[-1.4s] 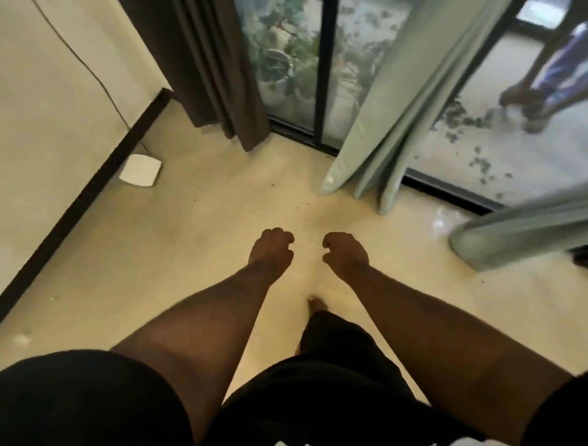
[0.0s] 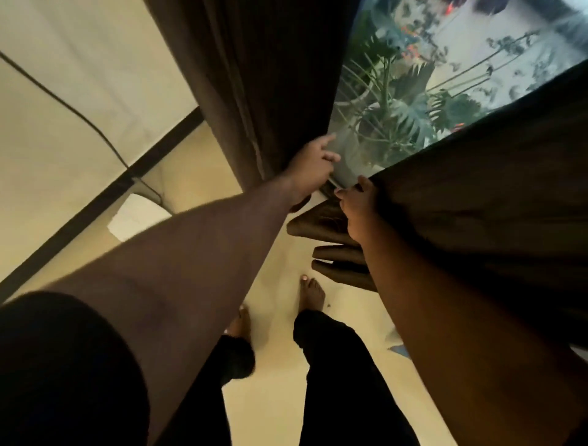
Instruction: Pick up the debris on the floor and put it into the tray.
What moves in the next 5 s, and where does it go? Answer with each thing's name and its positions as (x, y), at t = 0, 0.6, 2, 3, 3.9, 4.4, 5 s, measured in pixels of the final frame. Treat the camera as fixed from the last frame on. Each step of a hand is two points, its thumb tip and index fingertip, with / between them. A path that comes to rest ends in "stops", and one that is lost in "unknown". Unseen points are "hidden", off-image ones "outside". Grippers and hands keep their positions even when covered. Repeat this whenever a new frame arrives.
dark brown curtain panel: (257, 83) (195, 139) (198, 161) outside hidden hidden hidden
dark brown curtain panel: (478, 207) (378, 208) (340, 197) outside hidden hidden hidden
small white rolled paper scrap: hidden (269, 178) (252, 196) outside outside outside outside
small white rolled paper scrap: hidden (270, 153) (269, 182) outside outside outside outside
left hand: (327, 171)/(331, 136) (257, 174)/(260, 163) (256, 191)/(256, 190) outside outside outside outside
right hand: (338, 194)/(352, 180) (303, 182)/(308, 175) (273, 183)/(276, 180) outside outside outside outside

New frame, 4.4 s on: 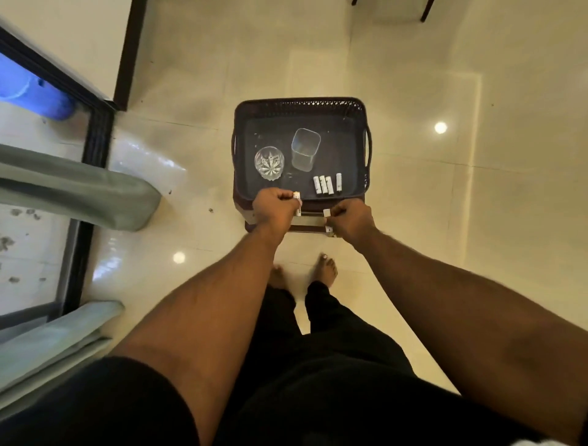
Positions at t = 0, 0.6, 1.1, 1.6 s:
small white rolled paper scrap: (298, 203) (312, 186) stops
small white rolled paper scrap: (328, 221) (335, 173) (334, 176) (328, 175)
left hand: (300, 203)/(296, 197) (315, 189)/(309, 182) (316, 190)/(308, 181) (305, 182)/(304, 176)
right hand: (325, 222)/(330, 222) (334, 175)/(339, 176) (334, 178)/(338, 176) (333, 177)/(333, 173)

